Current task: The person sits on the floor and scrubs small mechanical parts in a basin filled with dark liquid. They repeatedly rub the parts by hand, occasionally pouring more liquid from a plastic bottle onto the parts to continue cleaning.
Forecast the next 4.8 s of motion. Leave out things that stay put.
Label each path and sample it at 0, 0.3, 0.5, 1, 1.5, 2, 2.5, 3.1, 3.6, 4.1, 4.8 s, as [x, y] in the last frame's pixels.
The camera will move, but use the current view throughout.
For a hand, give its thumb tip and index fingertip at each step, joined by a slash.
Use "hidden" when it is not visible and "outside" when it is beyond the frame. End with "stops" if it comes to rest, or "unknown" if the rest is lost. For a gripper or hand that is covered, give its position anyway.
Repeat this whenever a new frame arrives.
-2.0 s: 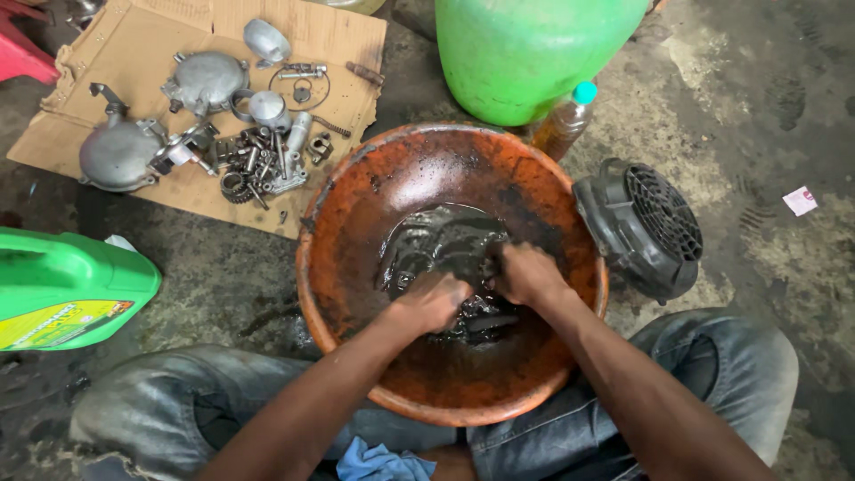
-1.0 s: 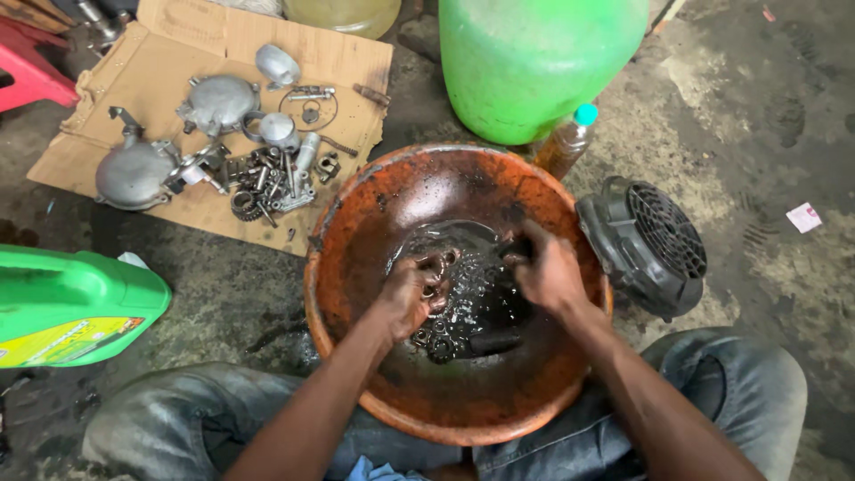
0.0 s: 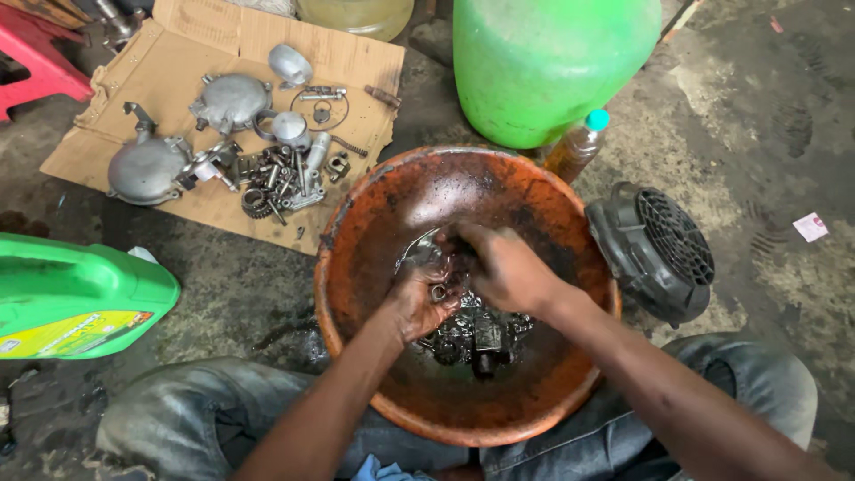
handful of small metal nuts and gears: [440, 289] [445, 287] [443, 288] [445, 267] [430, 252] [403, 263] [414, 276] [436, 285] [431, 279] [444, 261] [452, 270]
stubby cleaning brush: [489, 330] [489, 330] [489, 330] [489, 330] [489, 330] [489, 330] [489, 330] [489, 330] [497, 315] [515, 249] [515, 243]
left hand: [444, 269]/[449, 264] [441, 271]/[453, 272] [445, 266]/[458, 266] [449, 282]/[461, 266] [437, 259]/[444, 246] [412, 236]/[423, 243] [431, 254]/[431, 260] [456, 265]/[461, 263] [447, 248]/[450, 258] [457, 276]/[448, 262] [446, 284]/[443, 264]
right hand: [477, 265]/[452, 240] [494, 283]/[477, 230] [478, 282]/[458, 232] [515, 222]/[491, 196] [531, 222]/[512, 213] [456, 315]/[447, 297] [485, 327]/[469, 300] [474, 284]/[475, 250] [502, 343]/[497, 308] [525, 270]/[511, 261] [518, 258]/[499, 238]

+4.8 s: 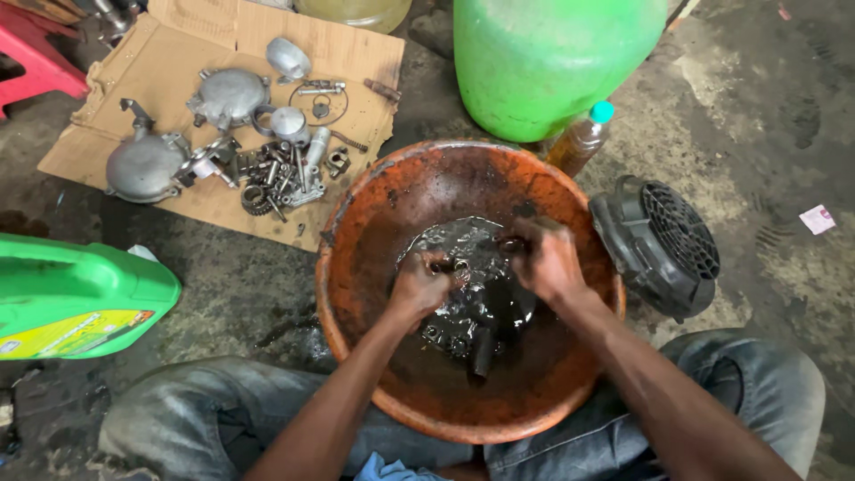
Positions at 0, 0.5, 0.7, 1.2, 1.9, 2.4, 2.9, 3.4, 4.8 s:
handful of small metal nuts and gears: [449, 269] [447, 269] [448, 272] [445, 271] [436, 277] [440, 279] [439, 270] [438, 268] [433, 277]
stubby cleaning brush: [512, 242] [508, 245] [484, 259] [484, 252] [506, 274] [505, 253] [498, 247] [486, 248] [462, 265]
left hand: [443, 283]/[440, 262] [458, 275]/[444, 257] [458, 287]/[459, 272] [412, 248]/[444, 258] [447, 251]/[454, 256] [446, 265]/[450, 253] [437, 256]/[443, 249] [436, 245]/[437, 249] [437, 249]/[441, 247]
right hand: [515, 256]/[496, 236] [524, 251]/[502, 233] [503, 271]/[479, 252] [481, 251]/[480, 238] [526, 293]/[522, 273] [502, 270]/[486, 238] [508, 250]/[489, 228] [493, 253]/[472, 234] [483, 288]/[455, 258]

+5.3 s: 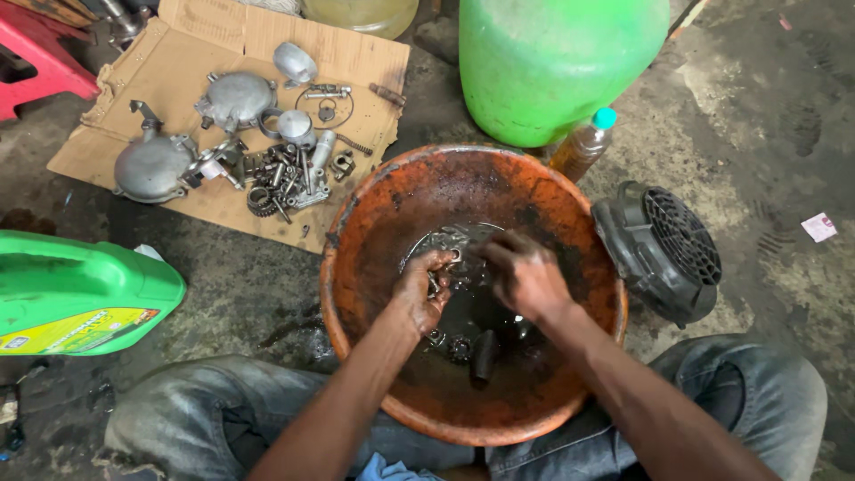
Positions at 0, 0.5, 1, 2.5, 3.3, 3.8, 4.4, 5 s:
stubby cleaning brush: [481, 259] [494, 264] [500, 276] [527, 313] [489, 341] stops
left hand: [447, 256]/[442, 258] [445, 253]/[445, 251] [450, 248]/[452, 251] [430, 248]/[447, 251] [443, 276]/[457, 266] [446, 263]/[452, 259] [460, 257]/[462, 256] [428, 238]/[440, 252]
right hand: [501, 278]/[473, 249] [504, 292]/[483, 262] [499, 289]/[486, 260] [532, 324]/[538, 295] [461, 282]/[450, 263] [467, 273]/[463, 235] [481, 266]/[475, 216] [445, 358]/[446, 332]

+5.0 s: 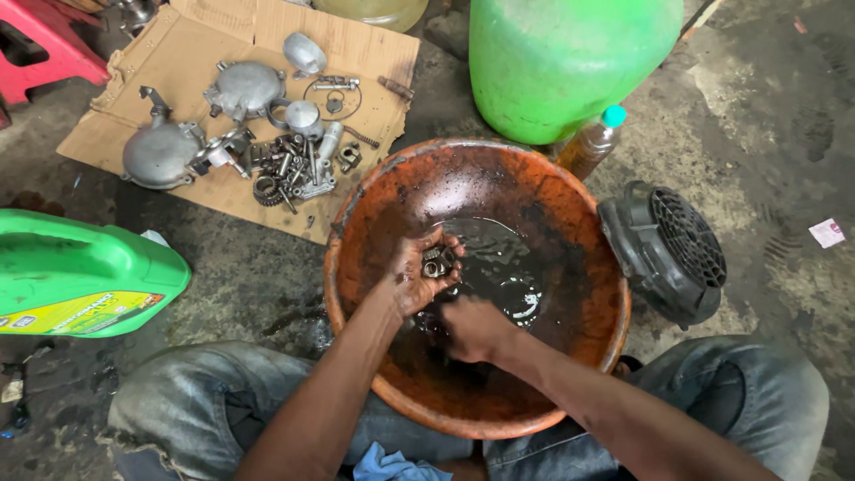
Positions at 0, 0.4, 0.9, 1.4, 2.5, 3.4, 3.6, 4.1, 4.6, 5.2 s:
handful of small metal nuts and gears: [437, 262] [433, 267] [445, 276] [453, 284] [451, 252] [445, 260] [449, 261] [454, 261] [456, 264] [453, 272]
stubby cleaning brush: [494, 333] [494, 333] [494, 333] [494, 333] [497, 314] [500, 253] [504, 244] [512, 236] [507, 281] [499, 246]
left hand: [437, 229]/[448, 243] [451, 249]/[451, 244] [462, 250]/[462, 260] [470, 253]/[477, 267] [449, 253]/[461, 236] [456, 252]/[451, 247] [459, 253]/[452, 252] [457, 252]/[451, 254] [460, 246]/[473, 242] [459, 250]/[458, 249]
right hand: [450, 350]/[451, 324] [523, 288]/[528, 274] [513, 263]/[493, 253] [492, 263]/[479, 254] [506, 321]/[510, 302] [485, 247]/[484, 228] [488, 249]/[484, 233] [495, 241]/[506, 226] [518, 299]/[525, 281] [497, 254]/[486, 228]

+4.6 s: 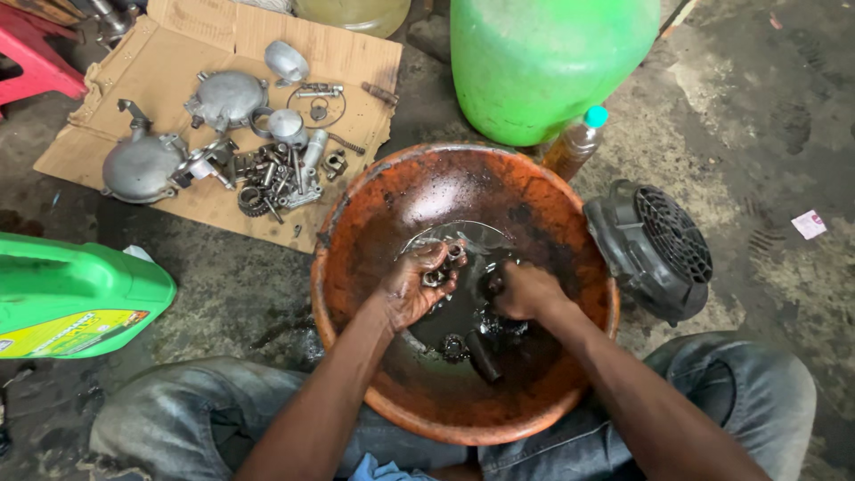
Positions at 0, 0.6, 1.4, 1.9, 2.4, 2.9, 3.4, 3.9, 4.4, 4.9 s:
handful of small metal nuts and gears: [441, 269] [439, 276] [441, 279] [439, 276] [435, 265] [428, 274] [430, 255] [428, 252] [431, 248] [435, 272]
stubby cleaning brush: [493, 283] [479, 251] [471, 259] [473, 255] [502, 282] [477, 274] [483, 248] [490, 246] [489, 247] [465, 262]
left hand: [444, 250]/[457, 246] [444, 254]/[443, 253] [435, 244]/[439, 247] [439, 251]/[442, 245] [444, 259]/[441, 250] [434, 252]/[429, 249] [444, 264]/[432, 251] [444, 260]/[425, 250] [450, 261]/[428, 247] [439, 258]/[429, 241]
right hand: [505, 301]/[511, 282] [479, 258]/[468, 232] [476, 282]/[449, 259] [498, 273]/[471, 239] [496, 294]/[513, 273] [489, 300]/[459, 266] [504, 263]/[474, 236] [507, 265]/[479, 240] [491, 260]/[480, 243] [492, 278]/[462, 247]

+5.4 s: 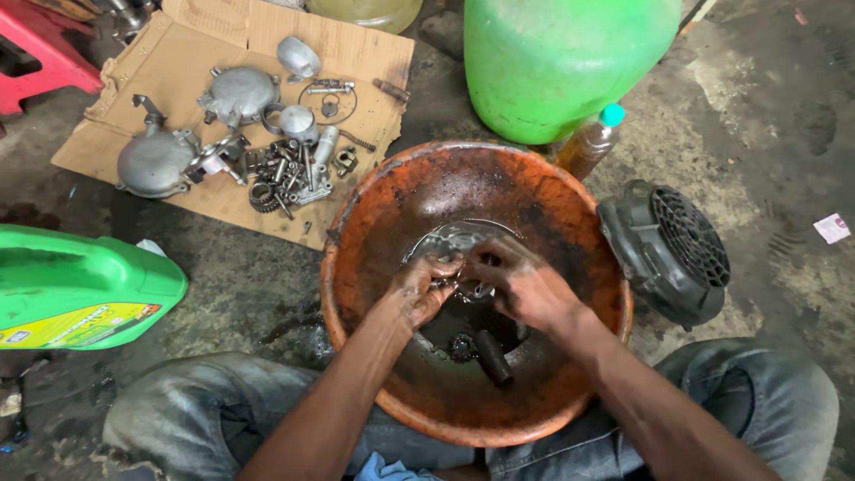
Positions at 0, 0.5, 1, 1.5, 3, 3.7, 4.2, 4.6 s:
handful of small metal nuts and gears: [445, 278] [444, 261] [442, 264] [440, 264] [416, 260] [404, 266] [398, 264] [436, 283]
stubby cleaning brush: [478, 267] [503, 239] [501, 251] [514, 268] [495, 330] stops
left hand: [448, 269]/[452, 253] [455, 269]/[437, 251] [453, 267]/[430, 255] [444, 254]/[434, 235] [417, 224]/[418, 242] [404, 224]/[405, 243] [402, 225]/[400, 242] [458, 253]/[457, 267]
right hand: [496, 302]/[464, 272] [511, 258]/[490, 239] [513, 275]/[487, 251] [510, 282]/[507, 263] [507, 272]/[516, 273] [459, 272]/[449, 259] [480, 300]/[458, 294] [495, 262]/[473, 254]

